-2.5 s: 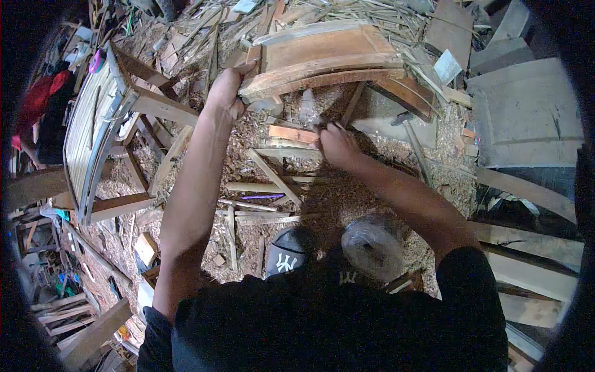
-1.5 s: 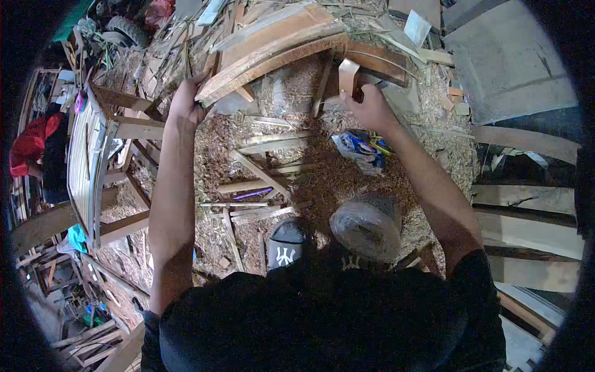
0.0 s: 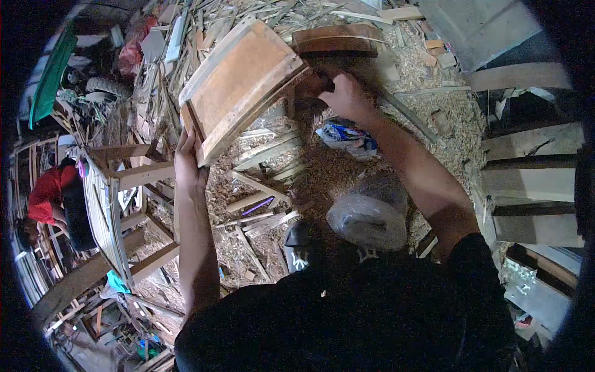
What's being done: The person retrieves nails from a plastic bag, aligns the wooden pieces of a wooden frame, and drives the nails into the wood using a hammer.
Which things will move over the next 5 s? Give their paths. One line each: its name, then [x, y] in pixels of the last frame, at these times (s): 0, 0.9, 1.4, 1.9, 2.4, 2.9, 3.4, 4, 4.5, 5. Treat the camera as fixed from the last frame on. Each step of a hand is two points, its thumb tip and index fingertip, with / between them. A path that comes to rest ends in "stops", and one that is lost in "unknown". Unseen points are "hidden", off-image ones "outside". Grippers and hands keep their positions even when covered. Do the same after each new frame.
left hand: [190, 126]/[197, 115] [199, 135]/[192, 123] [198, 136]/[191, 125] [202, 133]/[194, 119] [210, 142]/[195, 123] [196, 137]/[193, 124] [195, 136]/[190, 127] [194, 135]/[192, 124] [197, 135]/[193, 125] [208, 135]/[196, 120]
right hand: [321, 95]/[326, 80] [326, 94]/[317, 69] [327, 94]/[318, 73] [328, 95]/[316, 75] [333, 99]/[318, 77] [331, 94]/[319, 70] [329, 91]/[317, 74] [325, 90]/[317, 72] [330, 95]/[320, 76] [337, 94]/[331, 73]

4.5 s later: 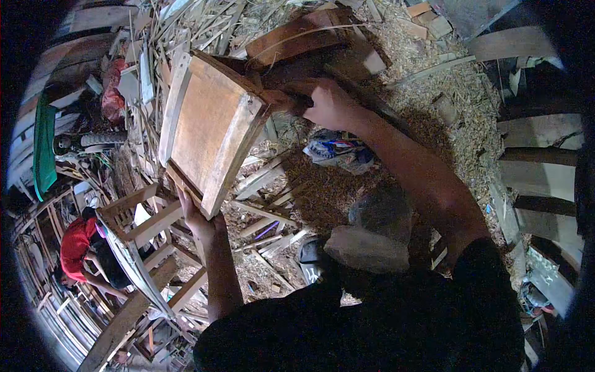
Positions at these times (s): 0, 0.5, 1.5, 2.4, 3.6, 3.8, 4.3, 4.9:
left hand: [184, 192]/[180, 178] [193, 190]/[179, 175] [182, 188]/[179, 172] [193, 188]/[180, 172] [177, 193]/[180, 174] [180, 199]/[179, 182] [207, 215]/[213, 206] [325, 241]/[323, 221]
right hand: [307, 107]/[291, 88] [315, 103]/[302, 80] [310, 106]/[303, 88] [309, 101]/[294, 83] [309, 105]/[308, 83] [311, 114]/[313, 88] [344, 158]/[329, 138] [401, 245]/[392, 219]

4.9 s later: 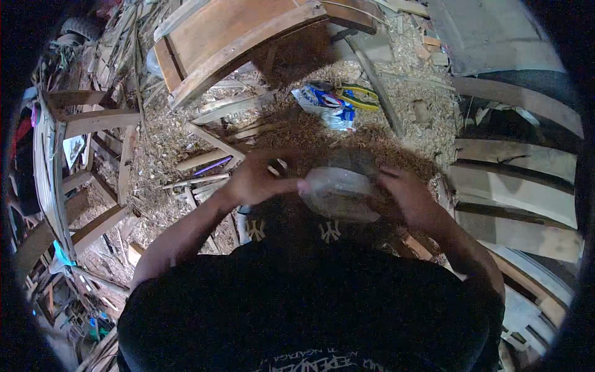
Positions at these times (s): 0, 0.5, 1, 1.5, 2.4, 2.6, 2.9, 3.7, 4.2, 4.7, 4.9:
clear plastic bag of nails: [341, 189] [338, 174] [329, 152] [323, 152] [318, 140] [320, 140] [315, 138] [291, 145] [203, 164] [210, 157] [210, 157]
small metal nail: hidden hidden hidden hidden hidden hidden [332, 135] [325, 153] [321, 121] [338, 103] [349, 83]
left hand: [298, 175]/[297, 158] [310, 159]/[321, 149] [298, 138]/[291, 120] [297, 130]/[293, 116] [294, 132]/[287, 114] [291, 134]/[283, 113] [284, 125]/[282, 111] [256, 136]/[254, 106] [173, 150]/[179, 142] [168, 121]/[161, 106] [217, 85]/[212, 67]
right hand: [372, 198]/[369, 171] [375, 168]/[366, 155] [370, 139]/[360, 134] [374, 125]/[379, 99] [324, 137]/[320, 120] [329, 144]/[327, 123] [340, 132]/[344, 131] [327, 138]/[318, 126] [325, 131]/[311, 103] [336, 107]/[330, 81] [350, 85]/[348, 65]

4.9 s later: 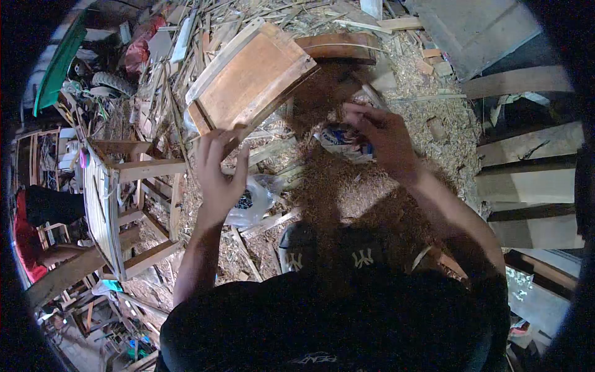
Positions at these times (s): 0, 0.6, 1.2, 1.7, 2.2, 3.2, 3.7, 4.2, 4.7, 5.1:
small metal nail: [349, 123] [361, 59] [318, 45] [309, 46] [299, 50] [307, 47] [298, 48] [295, 51] [301, 51] [305, 48]
hammer with long wooden handle: [377, 99] [377, 99] [377, 99] [377, 99] [377, 99] [377, 99] [379, 100] [382, 101] [384, 102] [385, 73]
left hand: [241, 144]/[234, 130] [293, 103]/[295, 65] [286, 98]/[298, 66] [286, 97]/[300, 67] [286, 97]/[301, 67] [303, 71]/[293, 56] [304, 57]/[298, 55] [306, 56]/[301, 52] [310, 57]/[303, 52] [309, 57]/[304, 47]
right hand: [350, 125]/[345, 107] [359, 61]/[359, 52] [319, 46]/[320, 40] [309, 47]/[305, 37] [306, 53]/[291, 41] [308, 48]/[293, 41] [314, 44]/[298, 33] [341, 36]/[339, 35] [402, 130]/[405, 115] [411, 117]/[408, 105]

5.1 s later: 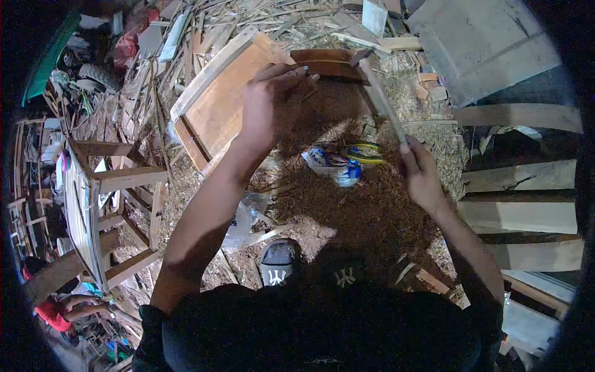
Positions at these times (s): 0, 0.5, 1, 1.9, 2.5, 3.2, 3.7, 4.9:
hammer with long wooden handle: [383, 100] [374, 87] [387, 61] [376, 78] [371, 85] [419, 59] [362, 80] [380, 69]
left hand: [310, 81]/[305, 68] [309, 86]/[308, 68] [306, 88]/[308, 70] [308, 88]/[309, 70] [307, 90]/[310, 68] [306, 92]/[308, 70] [300, 86]/[308, 67] [296, 100]/[299, 70]
right hand: [403, 147]/[401, 132] [431, 159]/[414, 115] [441, 152]/[424, 101] [439, 155]/[412, 105] [431, 149]/[408, 109] [449, 142]/[435, 90] [439, 155]/[409, 108] [443, 144]/[421, 98]

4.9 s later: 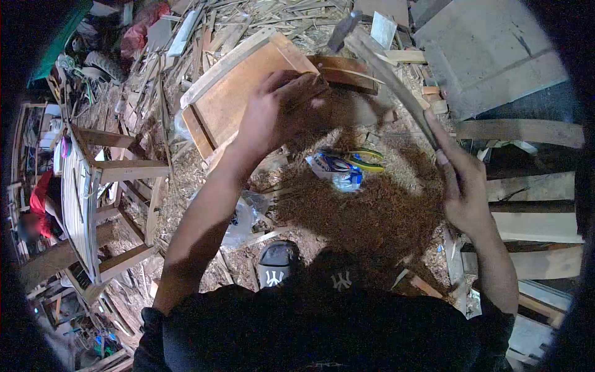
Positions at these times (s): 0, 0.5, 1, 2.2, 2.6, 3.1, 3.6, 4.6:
hammer with long wooden handle: [392, 82] [399, 108] [387, 139] [407, 43] [390, 42] [445, 36] [370, 92] [459, 36]
left hand: [309, 104]/[315, 76] [268, 123]/[289, 83] [264, 122]/[282, 89] [246, 132]/[280, 89] [246, 129]/[281, 89] [264, 124]/[281, 91] [245, 126]/[279, 88] unknown
right hand: [445, 153]/[429, 111] [426, 154]/[420, 129] [406, 168]/[404, 147] [463, 129]/[455, 81] [459, 115]/[442, 67] [471, 116]/[464, 74] [445, 143]/[426, 105] [481, 107]/[473, 56]

